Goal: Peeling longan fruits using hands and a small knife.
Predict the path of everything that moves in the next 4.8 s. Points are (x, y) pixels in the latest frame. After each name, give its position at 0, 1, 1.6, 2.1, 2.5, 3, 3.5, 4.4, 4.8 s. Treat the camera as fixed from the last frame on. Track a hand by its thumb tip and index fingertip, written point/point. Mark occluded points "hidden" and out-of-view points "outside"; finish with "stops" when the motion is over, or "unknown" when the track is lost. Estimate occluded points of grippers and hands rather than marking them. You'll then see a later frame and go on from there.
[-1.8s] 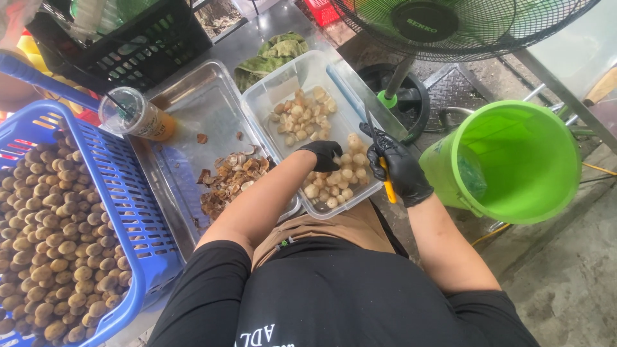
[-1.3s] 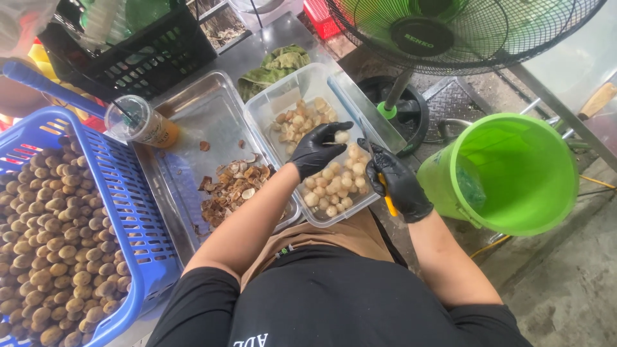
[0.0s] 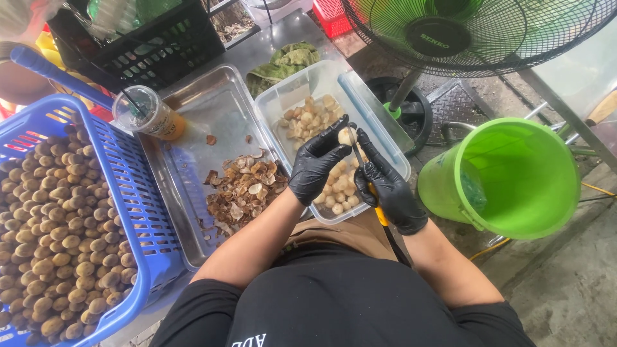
small knife with yellow handle: (367, 178) (346, 151) (355, 98) (401, 119) (390, 165) (372, 185) (373, 182) (401, 125) (407, 163)
peeled longan fruit: (346, 137) (327, 118) (310, 71) hidden hidden hidden hidden hidden hidden
peeled longan fruit: hidden hidden hidden hidden (357, 134) (348, 154) (352, 158) hidden hidden
left hand: (347, 150)/(345, 121) (324, 123)/(322, 108) (310, 76)/(307, 59) (357, 153)/(376, 150) (360, 145)/(366, 127) (351, 168)/(353, 146) (355, 171)/(359, 149) (346, 161)/(351, 152) (353, 154)/(353, 147)
right hand: (366, 169)/(359, 140) (340, 138)/(332, 115) (355, 79)/(341, 67) (408, 102)/(401, 100) (393, 148)/(377, 146) (370, 181)/(361, 151) (367, 180)/(360, 155) (406, 116)/(395, 96) (412, 147)/(397, 138)

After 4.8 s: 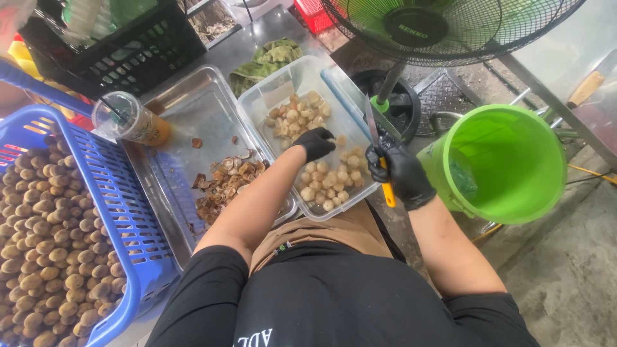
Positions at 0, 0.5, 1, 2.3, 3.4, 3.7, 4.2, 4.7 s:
small knife with yellow handle: (379, 152) (347, 170) (342, 170) (386, 115) (372, 165) (353, 176) (351, 175) (349, 164)
left hand: (332, 149)/(332, 142) (321, 140)/(328, 132) (321, 146)/(325, 135) (346, 149)/(350, 138) (327, 133)/(345, 131) (320, 138)/(333, 127) (323, 148)/(334, 142) (324, 147)/(327, 131)
right hand: (382, 137)/(368, 129) (344, 166)/(335, 137) (337, 162)/(330, 136) (391, 99)/(376, 102) (375, 151)/(357, 135) (349, 170)/(342, 138) (344, 167)/(337, 140) (343, 151)/(331, 130)

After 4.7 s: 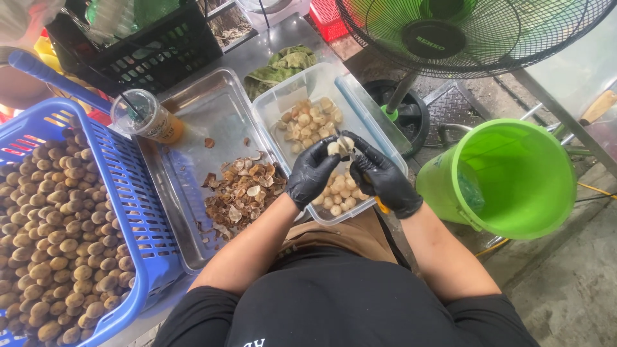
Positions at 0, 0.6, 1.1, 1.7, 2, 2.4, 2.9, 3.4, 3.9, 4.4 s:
small knife with yellow handle: (362, 173) (382, 117) (399, 162) (370, 180) (368, 180) (366, 180) (365, 168) (351, 136) (370, 110) (403, 155)
peeled longan fruit: hidden hidden (356, 153) (345, 144) (346, 146) (346, 148) (339, 141) (324, 105) hidden hidden
left hand: (338, 155)/(343, 139) (337, 145)/(339, 127) (353, 158)/(358, 149) (338, 146)/(352, 129) (339, 150)/(349, 132) (349, 157)/(353, 137) (328, 153)/(337, 126) (319, 119)/(324, 104) (318, 135)/(317, 114) (353, 148)/(359, 143)
right hand: (358, 160)/(347, 138) (387, 101)/(377, 105) (403, 147)/(387, 135) (366, 172)/(357, 142) (363, 174)/(356, 143) (358, 171)/(351, 142) (362, 154)/(350, 133) (345, 117)/(333, 97) (370, 96)/(354, 86) (409, 142)/(397, 154)

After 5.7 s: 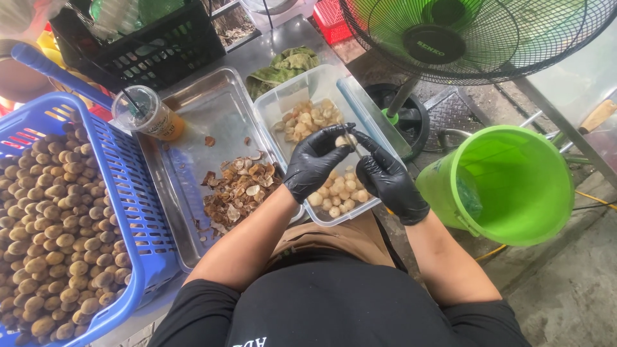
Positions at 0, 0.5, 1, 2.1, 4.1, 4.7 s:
small knife with yellow handle: (369, 172) (372, 126) (392, 154) (359, 181) (384, 171) (363, 176)
peeled longan fruit: hidden hidden (334, 172) (336, 146) hidden hidden
left hand: (346, 151)/(348, 129) (325, 143)/(319, 118) (329, 178)/(335, 169) (338, 156)/(339, 131) (338, 154)/(347, 149) (340, 148)/(347, 131)
right hand: (364, 162)/(355, 138) (373, 117)/(364, 100) (396, 143)/(383, 135) (357, 175)/(348, 145) (385, 157)/(371, 149) (360, 171)/(355, 142)

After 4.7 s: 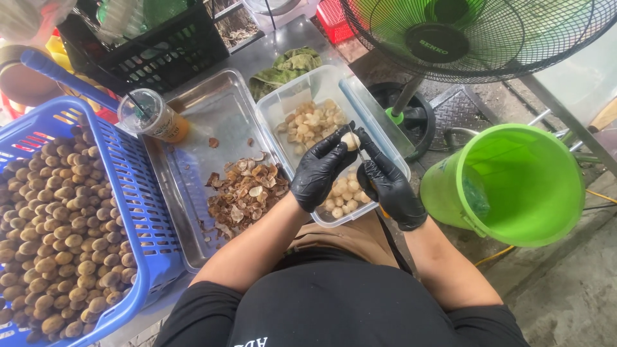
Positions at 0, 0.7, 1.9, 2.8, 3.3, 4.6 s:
small knife with yellow handle: (367, 173) (366, 166) (386, 155) (372, 171) (370, 172) (383, 153)
left hand: (343, 146)/(350, 128) (343, 145)/(345, 124) (330, 184)/(333, 180) (349, 150)/(351, 122) (354, 152)/(348, 118) (329, 163)/(331, 159)
right hand: (364, 168)/(358, 139) (357, 159)/(352, 131) (386, 138)/(375, 135) (370, 168)/(363, 138) (364, 164)/(358, 135) (382, 142)/(367, 125)

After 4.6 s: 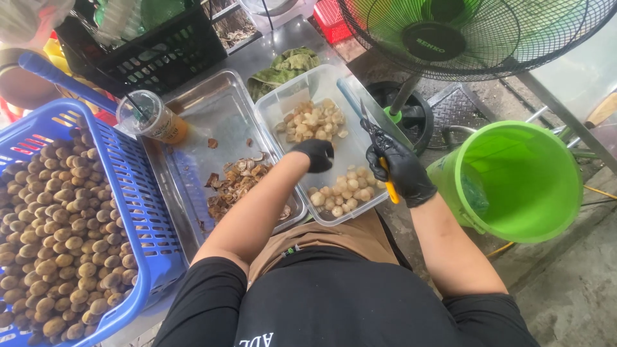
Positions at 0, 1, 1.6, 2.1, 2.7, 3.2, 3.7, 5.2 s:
small knife with yellow handle: (380, 154) (370, 173) (365, 175) (365, 134) (345, 154) (342, 150) (339, 123) (363, 125)
peeled longan fruit: (329, 157) (347, 144) (346, 145) (324, 117) (327, 120) (327, 119) (328, 100) hidden
left hand: (327, 165)/(329, 160) (334, 142)/(350, 140) (343, 149)/(348, 141) (326, 122)/(336, 107) (328, 126)/(327, 108) (326, 125)/(324, 112) (327, 111)/(321, 95) (322, 200)/(322, 194)
right hand: (378, 144)/(363, 126) (363, 172)/(359, 139) (359, 164)/(353, 137) (361, 120)/(355, 97) (341, 149)/(334, 120) (334, 136)/(331, 114) (337, 118)/(334, 98) (362, 116)/(352, 97)

